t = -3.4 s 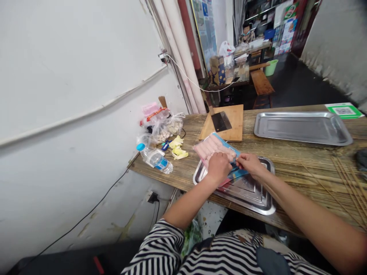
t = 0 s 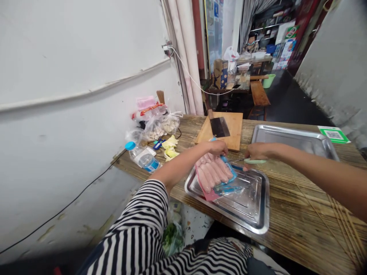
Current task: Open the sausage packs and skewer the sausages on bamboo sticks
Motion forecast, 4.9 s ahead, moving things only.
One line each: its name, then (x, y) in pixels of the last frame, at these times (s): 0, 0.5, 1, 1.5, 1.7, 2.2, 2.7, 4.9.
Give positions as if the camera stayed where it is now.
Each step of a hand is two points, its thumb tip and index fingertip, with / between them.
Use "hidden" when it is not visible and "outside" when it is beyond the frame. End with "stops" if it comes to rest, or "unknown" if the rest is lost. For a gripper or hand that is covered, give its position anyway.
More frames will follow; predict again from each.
orange and blue sausage pack: (215, 173) (212, 177) (212, 177) (212, 177) (212, 176) (217, 169) (223, 161) (237, 169)
green-handled scissors: (248, 160) (244, 170) (294, 181) (297, 188) (297, 188) (297, 188) (297, 188) (313, 224)
left hand: (224, 155)/(225, 158) (222, 160)/(223, 164) (224, 165)/(223, 168) (225, 164)/(222, 166) (225, 161)/(223, 164) (227, 151)/(223, 154) (231, 146)/(225, 149) (244, 164)/(243, 165)
right hand: (243, 167)/(252, 164) (245, 176)/(249, 173) (293, 185)/(297, 187) (226, 169)/(228, 176) (218, 166)/(221, 172) (222, 151)/(226, 158) (230, 154)/(231, 161) (300, 228)/(293, 195)

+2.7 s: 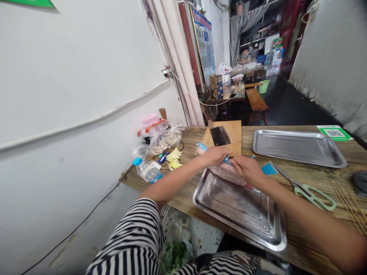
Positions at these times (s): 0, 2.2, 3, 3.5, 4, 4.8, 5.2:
orange and blue sausage pack: (225, 169) (239, 175) (240, 175) (238, 173) stops
green-handled scissors: (302, 190) (319, 225) (303, 216) (294, 211) (284, 200) (295, 193) (300, 190)
left hand: (231, 153)/(226, 156) (245, 169)/(244, 170) (245, 170)/(245, 170) (245, 169)/(244, 170) (245, 170)/(245, 170) (246, 168)/(245, 168) (247, 157)/(245, 158)
right hand: (230, 161)/(233, 167) (309, 232)/(299, 197) unknown

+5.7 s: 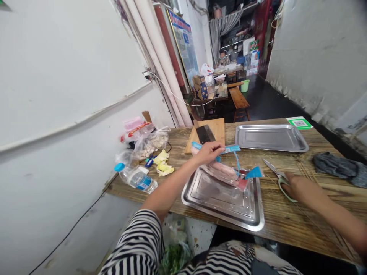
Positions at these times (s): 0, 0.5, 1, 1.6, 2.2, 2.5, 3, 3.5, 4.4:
orange and blue sausage pack: (221, 168) (221, 170) (219, 170) (218, 174) (215, 174) (214, 174) (208, 174) (210, 173) (214, 175)
blue plastic wrapper strip: (231, 149) (228, 149) (228, 149) (228, 152) (229, 162) (227, 163) (173, 178) (176, 178) (176, 178)
left hand: (224, 149)/(223, 152) (221, 150)/(220, 153) (220, 151)/(220, 152) (220, 154)/(222, 155) (219, 165)/(220, 163) (215, 168)/(216, 165) (172, 186)/(173, 182) (212, 181)/(215, 176) (232, 178)/(234, 179)
right hand: (284, 182)/(284, 180) (235, 173)/(235, 172) (235, 176)/(233, 179) (223, 173)/(225, 177) (220, 172)/(219, 174) (231, 180)/(225, 177) (228, 180)/(226, 178) unknown

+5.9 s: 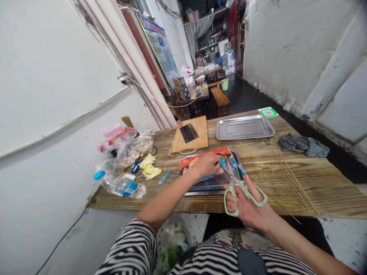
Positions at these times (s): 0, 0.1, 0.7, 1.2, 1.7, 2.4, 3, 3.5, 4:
green-handled scissors: (237, 187) (236, 186) (232, 185) (232, 187) (231, 187) (233, 179) (234, 175) (243, 175) (239, 174)
left hand: (218, 164)/(218, 167) (218, 164)/(218, 167) (220, 170)/(219, 171) (218, 169)/(220, 169) (220, 171)/(221, 171) (217, 171)/(219, 171) (215, 167)/(216, 167) stops
right hand: (243, 177)/(228, 189) (240, 177)/(226, 188) (231, 175)/(222, 183) (230, 176)/(222, 185) (229, 173)/(223, 184) (227, 168)/(226, 179) (226, 164)/(227, 175) (238, 162)/(234, 175) (233, 162)/(230, 175)

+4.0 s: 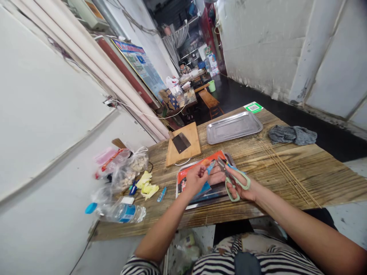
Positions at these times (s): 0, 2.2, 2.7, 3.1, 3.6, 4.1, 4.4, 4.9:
orange and blue sausage pack: (202, 174) (202, 178) (206, 178) (211, 176) (202, 172) (192, 165) (188, 163) (186, 166)
green-handled scissors: (232, 178) (246, 157) (245, 160) (243, 163) (242, 167) stops
bunch of pink sausages: (217, 176) (217, 176) (224, 185) (227, 185) (216, 185) (212, 180) stops
left hand: (206, 172)/(206, 174) (205, 179)/(205, 179) (181, 178)/(181, 182) unknown
right hand: (225, 166)/(224, 181) (253, 158)/(252, 157) (217, 157)/(217, 156) (218, 159)/(221, 158) (219, 153)/(220, 155) (214, 149)/(213, 151) (213, 147)/(211, 149) (208, 151)/(208, 152)

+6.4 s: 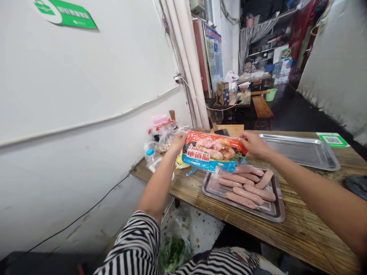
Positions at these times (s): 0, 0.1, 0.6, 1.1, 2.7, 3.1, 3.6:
orange and blue sausage pack: (213, 151) (217, 151) (226, 155) (223, 152) hidden hidden hidden
left hand: (189, 130)/(191, 137) (192, 135)/(195, 142) (205, 158)/(206, 155) unknown

